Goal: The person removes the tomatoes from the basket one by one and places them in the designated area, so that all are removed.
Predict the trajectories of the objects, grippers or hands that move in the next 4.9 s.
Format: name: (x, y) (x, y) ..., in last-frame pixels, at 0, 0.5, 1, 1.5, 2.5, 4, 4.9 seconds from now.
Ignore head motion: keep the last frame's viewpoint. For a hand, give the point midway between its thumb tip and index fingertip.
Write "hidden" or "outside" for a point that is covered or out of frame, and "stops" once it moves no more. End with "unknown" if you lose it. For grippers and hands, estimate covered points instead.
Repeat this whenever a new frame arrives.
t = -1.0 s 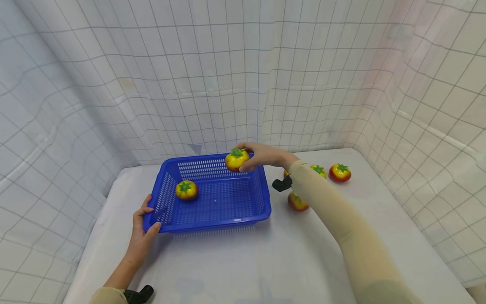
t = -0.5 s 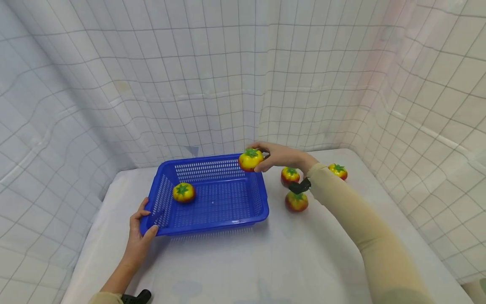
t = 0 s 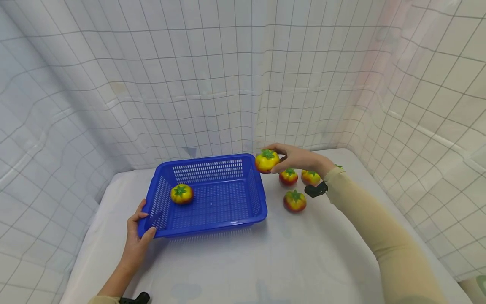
yellow-red toy tomato: (267, 161) (286, 165) (307, 174) (321, 186) (323, 197) stops
right hand: (259, 161) (278, 164) (300, 174) (316, 187) (316, 197) stops

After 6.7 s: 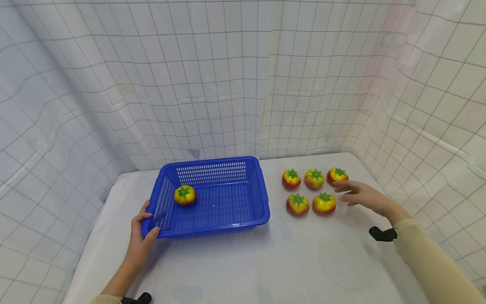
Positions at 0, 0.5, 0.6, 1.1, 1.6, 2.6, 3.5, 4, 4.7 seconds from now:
right hand: (328, 192) (313, 178) (306, 177) (269, 172) (232, 170) (186, 182) (180, 194) stops

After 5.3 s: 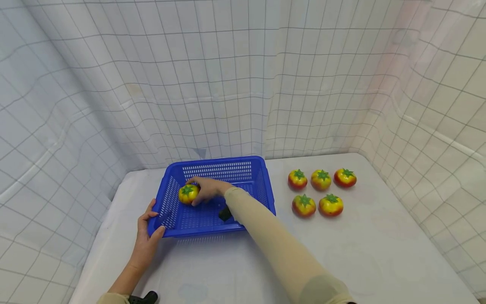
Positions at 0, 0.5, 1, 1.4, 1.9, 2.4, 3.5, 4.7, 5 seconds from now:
yellow-red toy tomato: (189, 194) (196, 188) (212, 175) (235, 168) (256, 165) (276, 164) (321, 170) (352, 185) (354, 188)
right hand: (182, 195) (189, 188) (205, 177) (227, 169) (248, 166) (268, 164) (314, 170) (343, 184) (346, 187)

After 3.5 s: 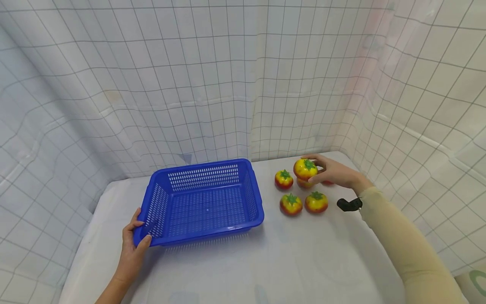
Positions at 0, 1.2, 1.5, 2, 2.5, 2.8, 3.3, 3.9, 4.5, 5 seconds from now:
yellow-red toy tomato: (305, 169) (334, 181) (337, 185) (340, 189) (341, 194) stops
right hand: (298, 170) (326, 181) (329, 184) (332, 190) stops

